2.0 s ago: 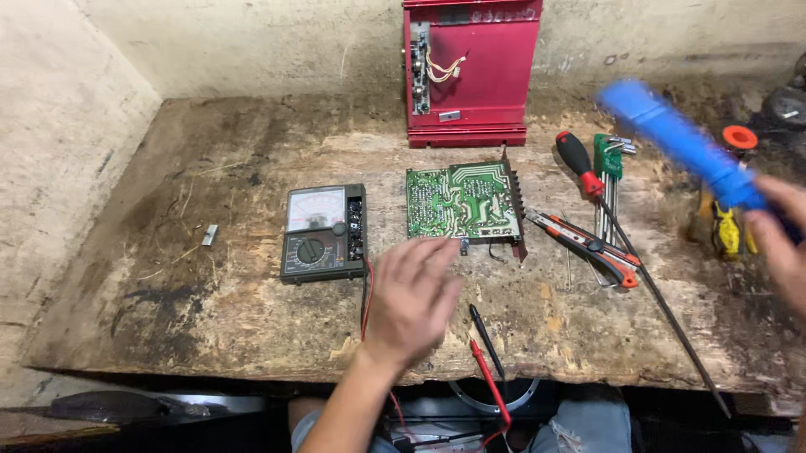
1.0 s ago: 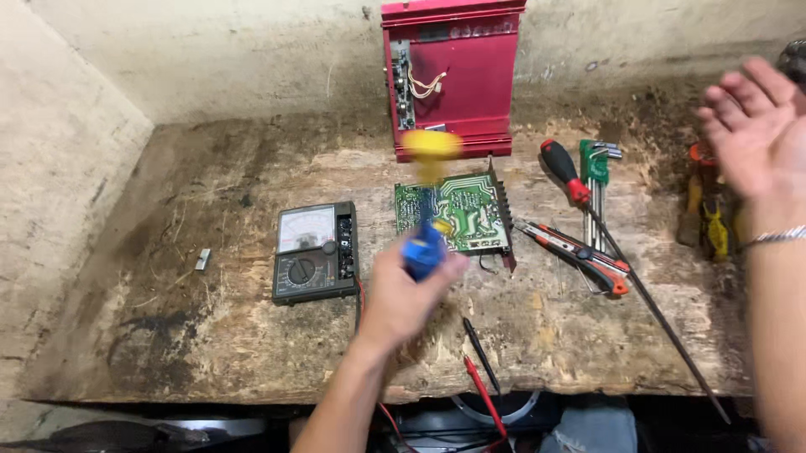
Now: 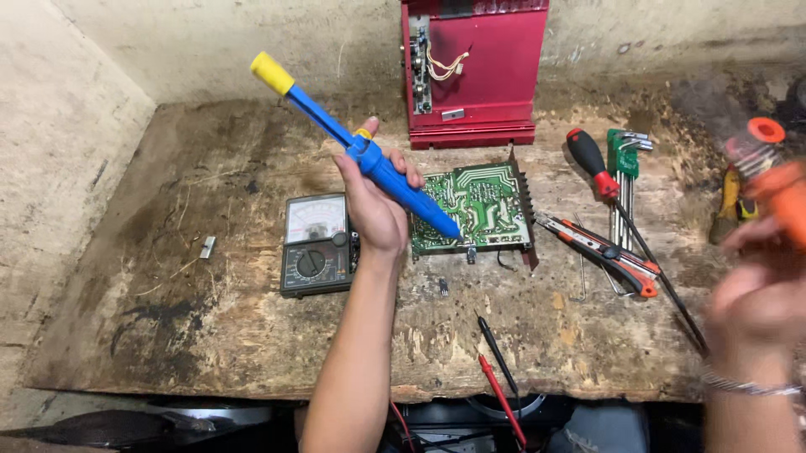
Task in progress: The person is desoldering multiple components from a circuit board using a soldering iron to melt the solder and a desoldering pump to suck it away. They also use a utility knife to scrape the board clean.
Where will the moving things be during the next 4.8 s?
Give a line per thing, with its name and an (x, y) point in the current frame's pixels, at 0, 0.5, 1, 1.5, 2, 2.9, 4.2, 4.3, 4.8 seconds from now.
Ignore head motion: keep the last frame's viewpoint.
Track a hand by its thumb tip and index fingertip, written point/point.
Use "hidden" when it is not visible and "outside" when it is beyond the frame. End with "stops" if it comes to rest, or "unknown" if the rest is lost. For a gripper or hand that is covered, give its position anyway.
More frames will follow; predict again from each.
blue desoldering pump with yellow cap: (369, 159) (359, 163) (361, 163) (364, 167) (378, 170) (485, 379) (331, 169) (345, 165) (362, 163)
orange soldering iron: (783, 191) (570, 303) (570, 309) (569, 308) (570, 308) (674, 243) (563, 324) stops
left hand: (335, 159)/(376, 122) (329, 173)/(369, 132) (335, 176)/(369, 134) (339, 177)/(370, 136) (358, 185)/(389, 147) (497, 409)/(491, 373) (367, 145)/(347, 141) (379, 144)/(360, 137) (343, 171)/(368, 138)
right hand: outside/(763, 224) (576, 312)/(570, 293) (571, 314)/(566, 299) (573, 313)/(565, 299) (574, 316)/(567, 299) (724, 288)/(686, 235) (563, 331)/(556, 311) stops

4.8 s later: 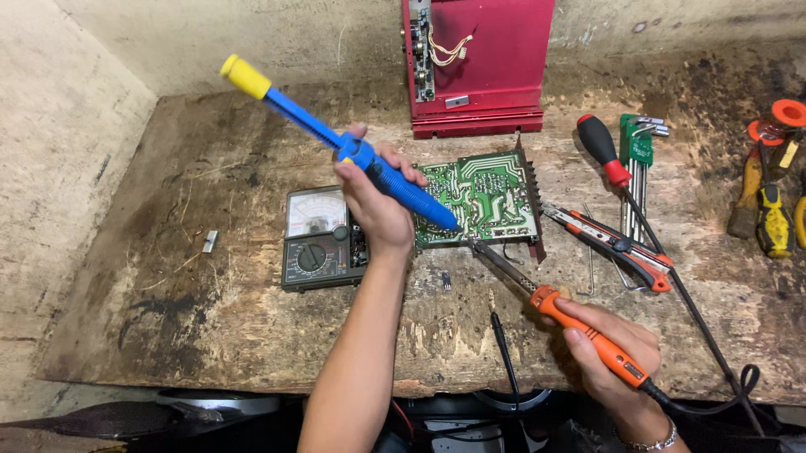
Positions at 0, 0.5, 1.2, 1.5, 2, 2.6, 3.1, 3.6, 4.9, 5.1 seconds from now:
blue desoldering pump with yellow cap: (359, 157) (357, 173) (356, 172) (364, 168) (393, 150) (461, 312) (517, 417) (484, 255) (686, 170) (686, 170)
orange soldering iron: (569, 320) (567, 319) (570, 316) (571, 317) (574, 320) (681, 291) (571, 322) (605, 323) hidden hidden
left hand: (339, 166)/(366, 132) (342, 186)/(358, 146) (339, 185)/(356, 145) (349, 179)/(362, 140) (387, 150)/(406, 132) (482, 355)/(473, 301) (535, 406)/(535, 388) (491, 263)/(514, 243) (452, 284)/(446, 270) (447, 283)/(443, 268)
right hand: (568, 326)/(564, 306) (570, 325)/(562, 305) (571, 323)/(565, 303) (574, 324)/(565, 305) (577, 326)/(567, 306) (717, 328)/(684, 276) (609, 355)/(570, 307) (575, 368)/(601, 323) unknown

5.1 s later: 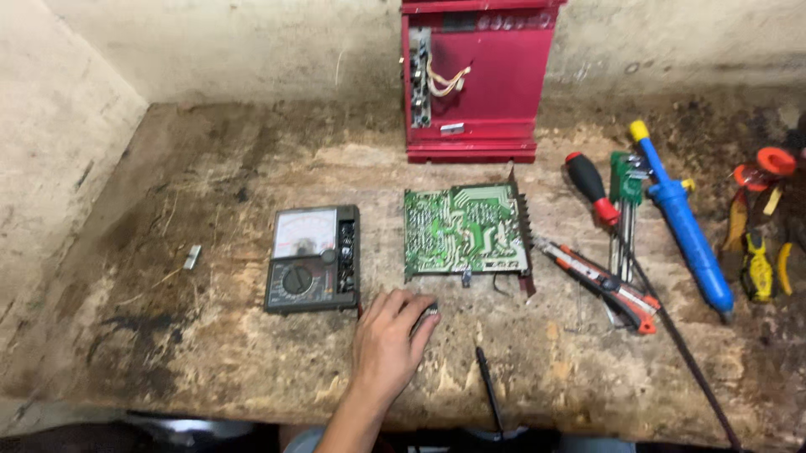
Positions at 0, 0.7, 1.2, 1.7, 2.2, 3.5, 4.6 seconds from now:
red multimeter probe: hidden hidden outside (435, 441) (374, 331) (394, 338) (395, 338)
black multimeter probe: (487, 383) (487, 383) outside outside (468, 347) stops
left hand: (436, 317)/(432, 300) outside (294, 446)/(288, 406) (456, 396)/(465, 385) (405, 335)/(397, 317) (420, 345)/(410, 339) (422, 346)/(412, 340)

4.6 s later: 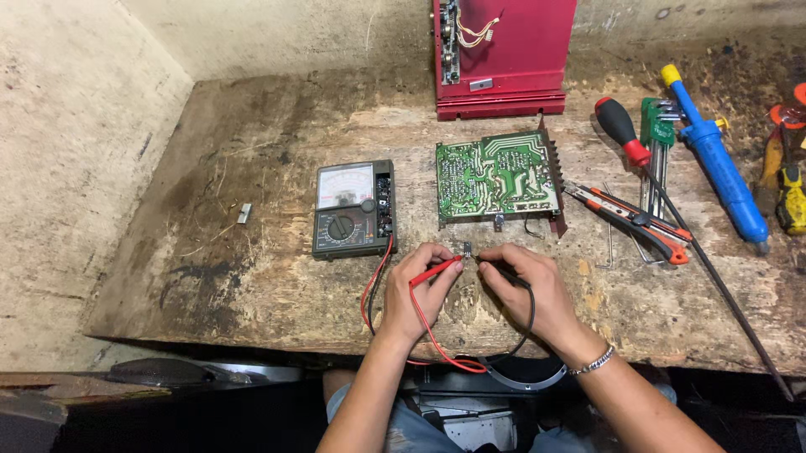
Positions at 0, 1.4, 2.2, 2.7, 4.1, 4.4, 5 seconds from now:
green circuit board: (496, 176) (496, 176) (527, 149) (496, 153) (490, 159) stops
red multimeter probe: (433, 271) (501, 322) stops
black multimeter probe: (501, 269) (490, 315) stops
small black transistor: (467, 249) hidden hidden (501, 87) hidden hidden hidden
left hand: (461, 265)/(452, 261) (441, 248)/(449, 233) (482, 156)/(478, 150) (446, 109)/(445, 125) (433, 112)/(449, 122) (436, 110)/(450, 121) (437, 104)/(451, 119)
right hand: (484, 267)/(477, 259) (476, 253)/(465, 251) (573, 118)/(566, 104) (504, 78)/(502, 70) (489, 86)/(487, 82) (487, 90)/(490, 85) (486, 93)/(489, 86)

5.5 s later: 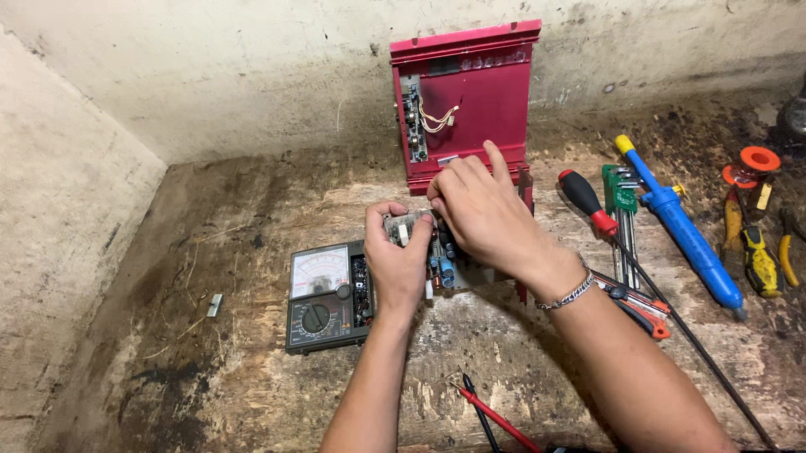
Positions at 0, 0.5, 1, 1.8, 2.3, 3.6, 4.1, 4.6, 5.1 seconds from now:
orange soldering iron: hidden hidden hidden hidden hidden hidden hidden outside (767, 135)
green circuit board: (457, 249) (456, 249) (459, 251) (463, 250) (471, 248) (468, 279) stops
small black transistor: hidden hidden hidden (436, 215) hidden (453, 325) stops
left hand: (423, 218)/(404, 210) (429, 220)/(402, 218) (416, 223)/(412, 218) (431, 221)/(428, 215) (439, 253)/(439, 236) (249, 323)/(240, 306) (252, 344)/(242, 328) stops
right hand: (435, 204)/(440, 197) (438, 219)/(437, 204) (442, 219)/(444, 209) (492, 234)/(503, 177) (515, 263)/(505, 239) unknown

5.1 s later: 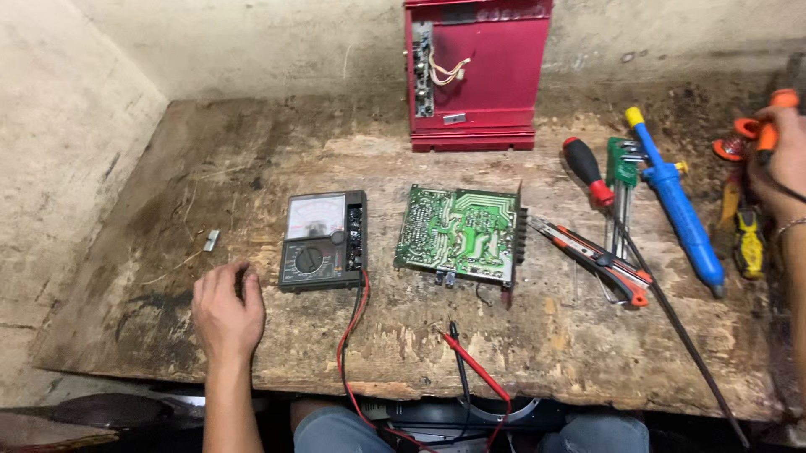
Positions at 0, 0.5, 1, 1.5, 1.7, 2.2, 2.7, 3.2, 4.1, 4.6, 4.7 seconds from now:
orange soldering iron: (777, 116) (745, 115) (579, 230) (597, 247) (585, 268) (562, 295) (559, 299) (560, 305) (563, 283) (567, 257) (567, 258)
orange solder spool: (739, 137) (710, 140) (538, 249) (532, 254) stops
left hand: (250, 278)/(243, 262) (249, 277)/(241, 261) (429, 291)/(426, 281) (435, 277)/(434, 283) (434, 275)/(433, 287) stops
right hand: (753, 151)/(755, 120) (708, 144)/(727, 115) (549, 271)/(559, 237) (599, 276)/(601, 233) (591, 290)/(589, 265) (564, 304)/(556, 282) (561, 304)/(551, 286) (560, 308)/(551, 292) (565, 284)/(555, 273) (569, 267)/(553, 249) (569, 268)/(552, 249)

